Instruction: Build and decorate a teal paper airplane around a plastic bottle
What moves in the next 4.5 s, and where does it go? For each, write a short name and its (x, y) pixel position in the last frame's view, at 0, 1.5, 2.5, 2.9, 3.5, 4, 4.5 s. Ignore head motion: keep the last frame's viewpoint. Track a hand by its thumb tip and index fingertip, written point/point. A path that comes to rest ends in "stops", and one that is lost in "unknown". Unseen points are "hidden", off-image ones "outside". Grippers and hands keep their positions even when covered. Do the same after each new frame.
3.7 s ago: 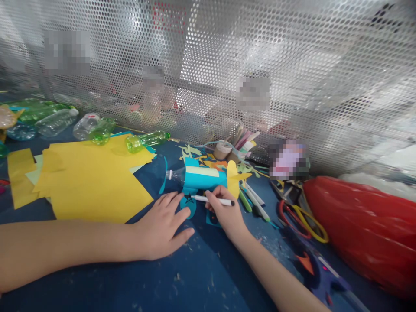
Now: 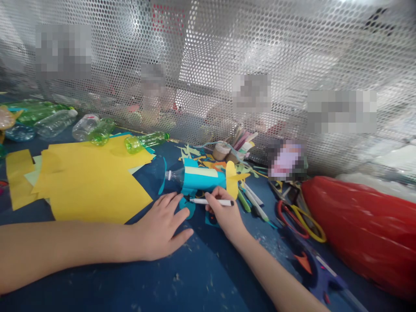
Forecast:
right hand: (204, 192)/(212, 202) (205, 192)/(212, 201) (205, 189)/(213, 202) (204, 191)/(213, 203) (205, 190)/(213, 203) (213, 188)/(220, 203) (209, 190)/(215, 202)

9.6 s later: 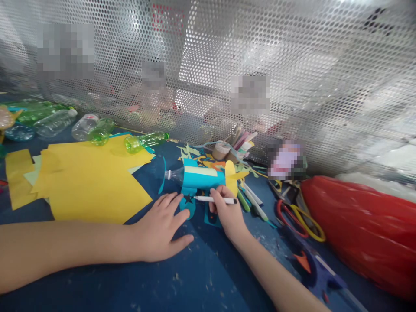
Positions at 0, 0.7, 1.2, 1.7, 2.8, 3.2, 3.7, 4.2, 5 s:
white marker with black tip: (216, 199) (214, 199) (214, 200) (214, 200) (238, 200) (278, 192) (260, 184) (245, 186) (256, 194)
right hand: (210, 189)/(216, 201) (208, 188)/(214, 200) (208, 189)/(214, 200) (208, 188)/(215, 200) (246, 185)/(233, 198) (298, 176)/(280, 188) (259, 169)/(252, 173) (238, 175)/(237, 177) (252, 180)/(247, 189)

